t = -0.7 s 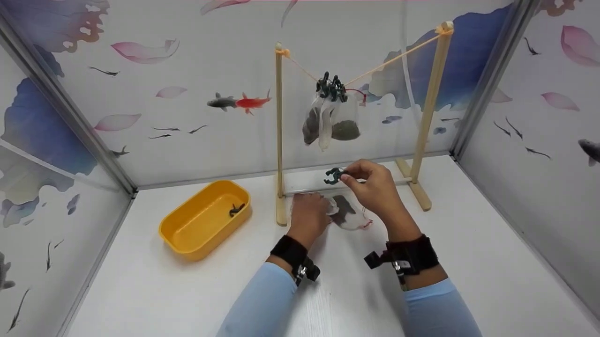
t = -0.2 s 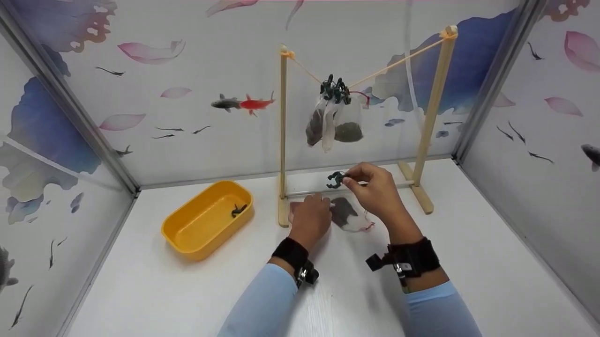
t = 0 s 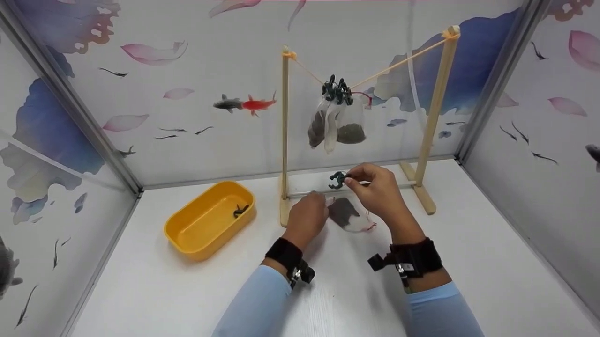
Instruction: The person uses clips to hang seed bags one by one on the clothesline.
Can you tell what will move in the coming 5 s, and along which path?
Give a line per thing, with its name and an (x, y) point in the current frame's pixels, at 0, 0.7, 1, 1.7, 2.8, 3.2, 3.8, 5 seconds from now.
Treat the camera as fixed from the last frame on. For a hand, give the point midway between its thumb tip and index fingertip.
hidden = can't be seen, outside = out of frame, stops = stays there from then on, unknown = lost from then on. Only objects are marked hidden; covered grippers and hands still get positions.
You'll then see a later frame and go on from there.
dark green clip: (337, 180) (342, 168) (346, 124) (323, 76) (326, 88) stops
mesh bag of reddish seeds: (296, 199) (291, 158) (298, 135) (305, 112) (312, 124) stops
dark green clip: (240, 211) (240, 211) (240, 211) (240, 211) (240, 211) (240, 211) (240, 211) (245, 192)
left hand: (328, 206) (296, 142) (298, 112) (309, 88) (284, 158) (247, 195) (255, 221) (262, 202)
right hand: (350, 179) (355, 167) (359, 124) (332, 70) (358, 97) (333, 166) (290, 220) (299, 208)

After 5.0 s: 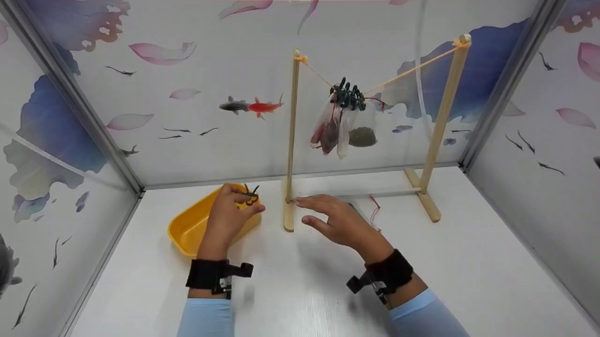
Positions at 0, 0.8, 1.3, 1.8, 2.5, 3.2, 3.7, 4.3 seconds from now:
dark green clip: (250, 195) (315, 213) (340, 187) (348, 183) (350, 179) (354, 131) (338, 75) (330, 81)
mesh bag of dark gray seeds: (359, 210) (359, 210) (359, 210) (359, 210) (349, 219) (300, 158) (309, 115) (311, 121)
left hand: (266, 205) (321, 227) (326, 219) (364, 241) (354, 232) (300, 154) (311, 99) (321, 95)
right hand: (304, 212) (318, 209) (349, 187) (358, 183) (362, 179) (368, 129) (348, 70) (337, 74)

